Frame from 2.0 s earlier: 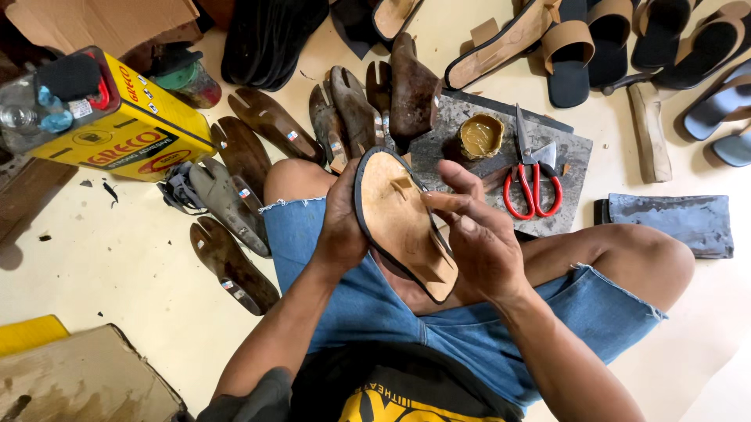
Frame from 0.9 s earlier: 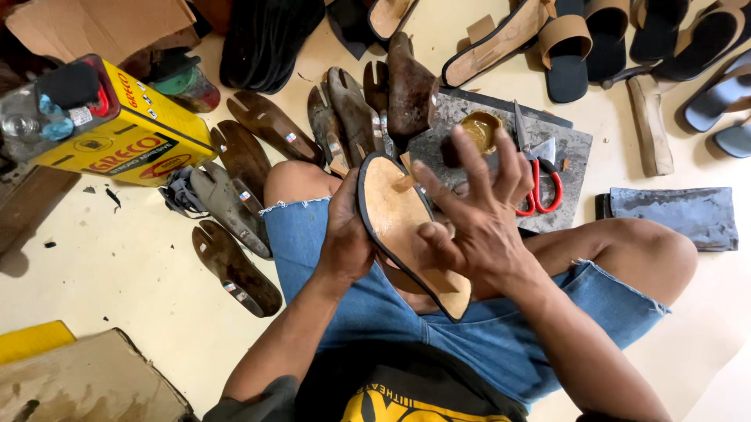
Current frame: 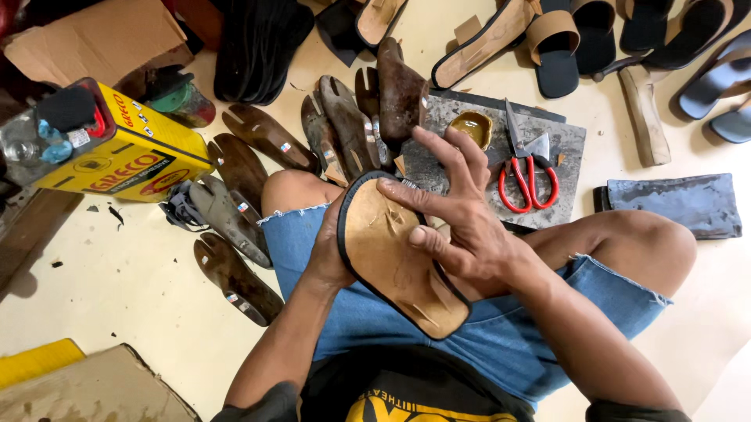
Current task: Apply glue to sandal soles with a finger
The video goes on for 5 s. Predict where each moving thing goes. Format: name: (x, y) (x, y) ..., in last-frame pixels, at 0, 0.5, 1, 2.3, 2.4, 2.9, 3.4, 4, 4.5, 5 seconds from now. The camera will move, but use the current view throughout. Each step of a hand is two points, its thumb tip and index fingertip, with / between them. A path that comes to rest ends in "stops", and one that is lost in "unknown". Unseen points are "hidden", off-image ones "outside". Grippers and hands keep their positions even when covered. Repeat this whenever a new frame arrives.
tan-soled sandal with black edge and tan strap: (399, 256) (402, 248) (397, 232) (382, 224) (359, 200) (356, 158) (332, 172) (361, 159) (357, 141) (373, 163)
left hand: (369, 199)/(376, 176) (370, 206)/(371, 175) (376, 204)/(372, 178) (350, 183)/(344, 154) (327, 163)/(320, 140) (368, 222)/(369, 172) (307, 201)/(337, 177) (339, 172)/(365, 160) (346, 166)/(370, 165) (354, 169)/(386, 180)
right hand: (417, 241)/(384, 194) (432, 240)/(391, 205) (434, 247)/(394, 215) (428, 227)/(410, 176) (419, 256)/(419, 175) (380, 252)/(456, 158) (460, 135)/(476, 148) (475, 156)/(467, 177) (377, 235)/(383, 173) (387, 229)/(383, 174)

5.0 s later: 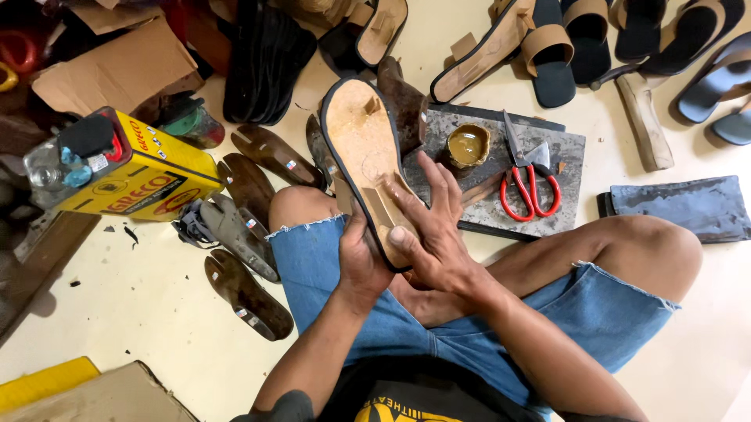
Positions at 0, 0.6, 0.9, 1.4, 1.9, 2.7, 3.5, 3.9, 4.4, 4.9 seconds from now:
tan-soled sandal with black edge and tan strap: (371, 173) (380, 159) (379, 167) (374, 170) (385, 180) (377, 186) (380, 184) (388, 188) (369, 179) (343, 175)
left hand: (353, 180)/(384, 189) (364, 185)/(394, 172) (357, 178)/(389, 168) (353, 179)/(371, 173) (369, 175)/(385, 203) (349, 182)/(376, 179) (377, 199)/(387, 188) (376, 197)/(379, 178) (376, 199)/(362, 179) (331, 190)/(331, 174)
right hand: (387, 236)/(381, 183) (373, 257)/(396, 177) (370, 255)/(375, 186) (448, 247)/(421, 196) (434, 241)/(416, 188) (422, 241)/(409, 211) (408, 226)/(399, 181) (436, 234)/(398, 187) (419, 246)/(389, 201) (402, 290)/(379, 235)

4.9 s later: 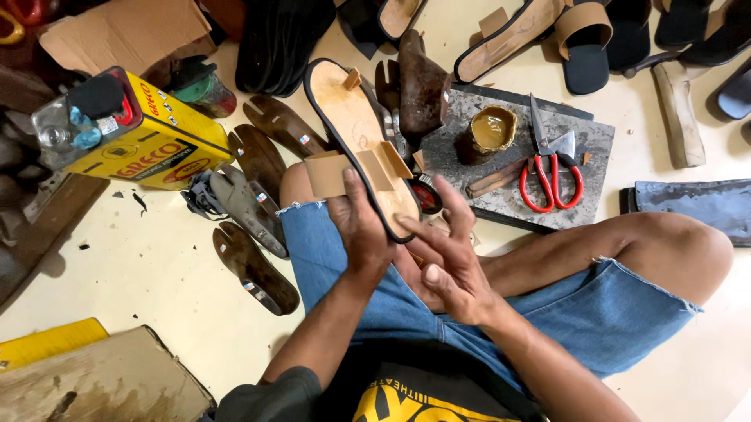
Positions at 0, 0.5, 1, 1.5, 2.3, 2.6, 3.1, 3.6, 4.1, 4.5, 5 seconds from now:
tan-soled sandal with black edge and tan strap: (364, 150) (380, 154) (389, 165) (376, 166) (388, 170) (393, 195) (414, 207) (456, 190) outside outside outside
tan-soled sandal with black edge and tan strap: (507, 39) (507, 39) (507, 39) (507, 39) (507, 39) (507, 39) (507, 39) (507, 39) (507, 39) (507, 39) (523, 23)
left hand: (351, 165)/(351, 149) (379, 171)/(373, 151) (378, 177)/(381, 158) (356, 175)/(367, 162) (355, 196)/(368, 174) (366, 216)/(382, 193) (400, 217)/(418, 207) (398, 190)/(442, 198) (448, 26)/(444, 4) (445, 1)/(443, 2) (502, 49)/(488, 22)
right hand: (421, 273)/(399, 215) (426, 247)/(393, 195) (401, 254)/(392, 195) (397, 255)/(401, 197) (385, 271)/(391, 196) (424, 208)/(434, 143) (423, 212)/(427, 154) (548, 119)/(583, 53) (612, 72)/(648, 40) (584, 94)/(606, 61) (578, 96)/(599, 64)

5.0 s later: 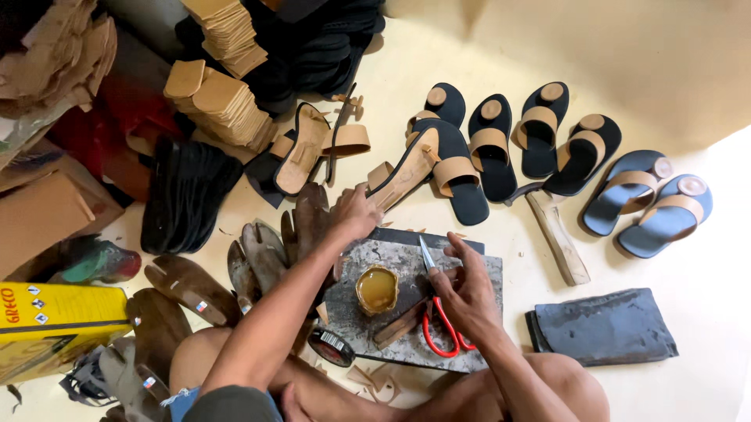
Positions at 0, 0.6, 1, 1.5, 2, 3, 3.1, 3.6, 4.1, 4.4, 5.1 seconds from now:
tan-soled sandal with black edge and tan strap: (405, 176) (380, 299) outside outside outside outside outside outside outside outside outside
left hand: (379, 211)/(366, 186) (329, 353)/(340, 336) (248, 392)/(288, 366) outside (211, 403)/(225, 380) (264, 415)/(286, 396) (264, 417)/(287, 395) (294, 413)/(299, 376) (291, 417)/(300, 380) outside/(299, 396) outside/(283, 395)
right hand: (435, 272)/(450, 236) (477, 282)/(514, 234) (317, 399)/(343, 317) (327, 335)/(364, 316) (363, 347)/(376, 316) outside outside outside outside outside outside

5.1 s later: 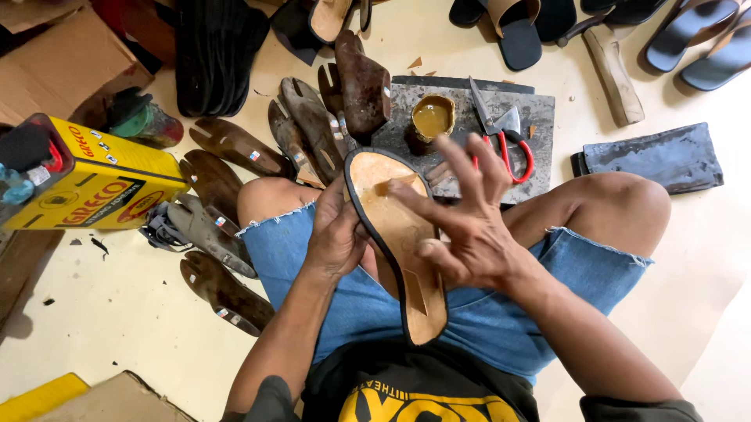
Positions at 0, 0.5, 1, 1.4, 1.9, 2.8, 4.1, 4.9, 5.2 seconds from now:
tan-soled sandal with black edge and tan strap: (400, 244) (395, 258) (403, 247) (407, 238) (408, 248) (371, 174) (315, 157) (326, 155) (335, 159)
left hand: (363, 193)/(371, 179) (356, 203)/(372, 175) (377, 194)/(381, 168) (380, 190)/(381, 166) (379, 197)/(381, 176) (330, 164)/(297, 128) (302, 179)/(332, 165) (319, 164)/(346, 172) (321, 163)/(349, 167)
right hand: (429, 247)/(403, 185) (409, 245)/(391, 193) (428, 230)/(407, 185) (426, 242)/(399, 199) (409, 233)/(391, 184) (396, 251)/(442, 162) (443, 140)/(455, 127) (342, 230)/(354, 143) (347, 222)/(344, 144)

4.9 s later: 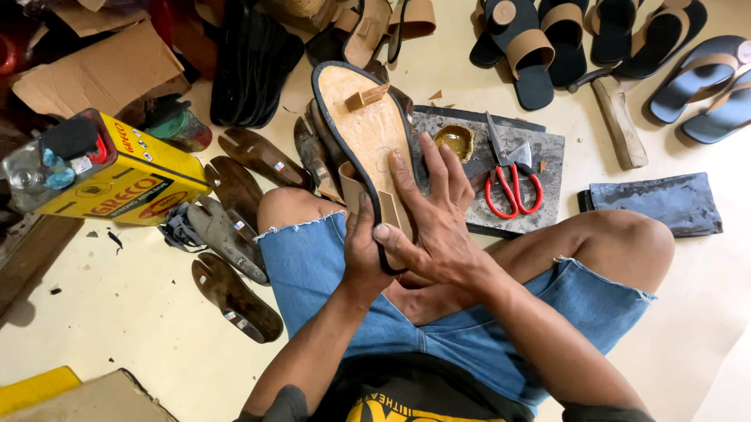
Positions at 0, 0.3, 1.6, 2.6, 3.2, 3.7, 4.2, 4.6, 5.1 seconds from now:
tan-soled sandal with black edge and tan strap: (367, 164) (374, 169) (350, 165) (373, 165) (376, 165) (371, 160) (369, 169) (381, 172) (377, 158)
left hand: (360, 172)/(383, 182) (361, 172)/(385, 178) (344, 186)/(373, 159) (360, 175)/(384, 188) (363, 175)/(378, 198) (357, 171)/(378, 179) (355, 162)/(374, 188) (384, 184)/(393, 183) (379, 166)/(384, 173)
right hand: (373, 235)/(392, 156) (379, 228)/(383, 157) (360, 237)/(368, 152) (419, 222)/(393, 194) (433, 200)/(406, 183) (428, 215)/(411, 202) (423, 240)/(408, 211) (418, 235)/(397, 187) (391, 258)/(391, 199)

